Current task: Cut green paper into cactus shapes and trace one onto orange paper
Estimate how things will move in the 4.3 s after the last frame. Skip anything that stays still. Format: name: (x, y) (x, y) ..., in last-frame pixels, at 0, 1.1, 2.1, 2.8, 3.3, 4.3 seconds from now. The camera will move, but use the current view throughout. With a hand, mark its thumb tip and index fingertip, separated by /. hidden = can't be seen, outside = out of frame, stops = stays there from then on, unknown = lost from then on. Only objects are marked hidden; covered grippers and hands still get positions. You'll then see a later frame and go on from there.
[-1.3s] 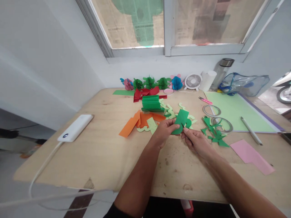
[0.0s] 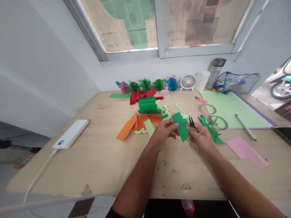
green paper cactus cutout: (181, 125) (176, 121) (179, 124) stops
small dark thread snips: (192, 124) (186, 135) (188, 138) stops
left hand: (182, 125)/(180, 128) (176, 121)/(173, 124) (180, 123)/(177, 126) stops
right hand: (183, 127)/(186, 130) (184, 127)/(185, 140) stops

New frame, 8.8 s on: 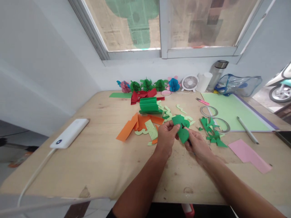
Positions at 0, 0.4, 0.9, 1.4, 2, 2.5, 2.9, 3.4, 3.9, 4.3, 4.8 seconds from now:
green paper cactus cutout: (181, 129) (181, 129) (180, 130) (180, 131) (180, 132) (179, 133) (179, 134) (180, 135) stops

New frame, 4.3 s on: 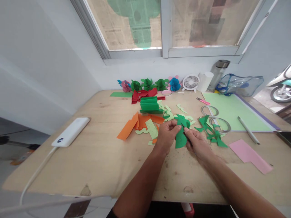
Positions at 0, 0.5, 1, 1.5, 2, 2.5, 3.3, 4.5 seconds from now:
green paper cactus cutout: (181, 135) (181, 136) (181, 137) (181, 137) (181, 139) (181, 140) (180, 136) (175, 119)
small dark thread snips: (188, 139) (189, 141) (188, 140) (188, 140) (189, 141) (189, 141) (195, 132) hidden
left hand: (183, 126)/(178, 130) (183, 126)/(178, 130) (183, 127)/(178, 130) (183, 126)/(179, 130) (184, 127)/(179, 131) (183, 127)/(180, 131) (180, 123)/(178, 127) (176, 121)/(175, 123)
right hand: (184, 127)/(188, 142) (183, 128)/(188, 141) (183, 127)/(188, 141) (184, 127)/(189, 143) (183, 128)/(190, 145) (183, 128)/(191, 147) (194, 122)/(189, 129) unknown

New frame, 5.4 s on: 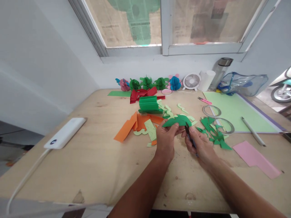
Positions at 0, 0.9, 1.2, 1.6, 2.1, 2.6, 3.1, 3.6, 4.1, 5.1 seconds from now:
left hand: (181, 123)/(176, 121) (181, 123)/(178, 122) (182, 124)/(179, 122) (184, 124)/(183, 125) (184, 125)/(183, 127) (185, 126)/(184, 128) (184, 125)/(183, 127) (183, 125)/(181, 125) (182, 125)/(178, 127) (183, 126)/(181, 127)

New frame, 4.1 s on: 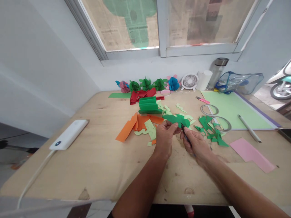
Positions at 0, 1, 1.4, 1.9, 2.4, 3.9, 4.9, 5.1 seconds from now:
green paper cactus cutout: (176, 119) (177, 120) (177, 120) (177, 118) (169, 116) (176, 122) stops
left hand: (179, 124)/(176, 126) (181, 124)/(179, 126) (180, 124)/(177, 126) (179, 124)/(174, 127) (171, 120)/(168, 123) (179, 126)/(171, 129) stops

